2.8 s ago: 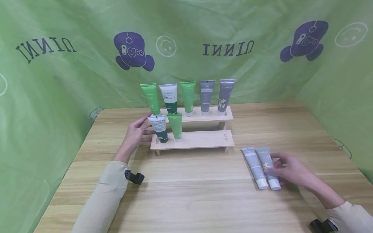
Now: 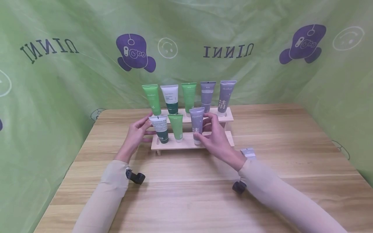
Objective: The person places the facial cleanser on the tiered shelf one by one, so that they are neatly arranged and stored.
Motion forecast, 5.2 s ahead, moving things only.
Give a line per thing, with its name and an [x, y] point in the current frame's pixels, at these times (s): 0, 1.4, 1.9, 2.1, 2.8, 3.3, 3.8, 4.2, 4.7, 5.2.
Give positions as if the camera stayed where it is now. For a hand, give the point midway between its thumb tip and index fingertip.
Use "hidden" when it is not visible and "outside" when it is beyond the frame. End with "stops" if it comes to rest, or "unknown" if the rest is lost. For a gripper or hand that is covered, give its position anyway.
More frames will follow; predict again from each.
gray cleanser tube with small text: [249, 155] [249, 155] [249, 155] [249, 155] [249, 155] [249, 155] [256, 169] stops
right hand: [199, 125] [197, 126] [198, 128] [205, 130] [244, 144] [261, 158] [258, 164] stops

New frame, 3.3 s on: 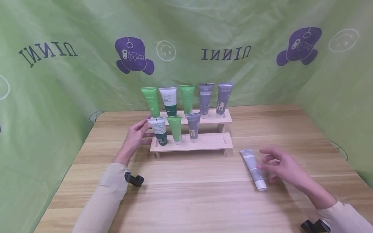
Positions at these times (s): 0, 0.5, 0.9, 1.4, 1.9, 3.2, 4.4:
gray cleanser tube with small text: [253, 169] [253, 169] [253, 169] [252, 169] [253, 168] [224, 133] [213, 126]
right hand: [260, 159] [257, 165] [254, 166] [254, 166] [256, 164] [227, 130] [215, 126]

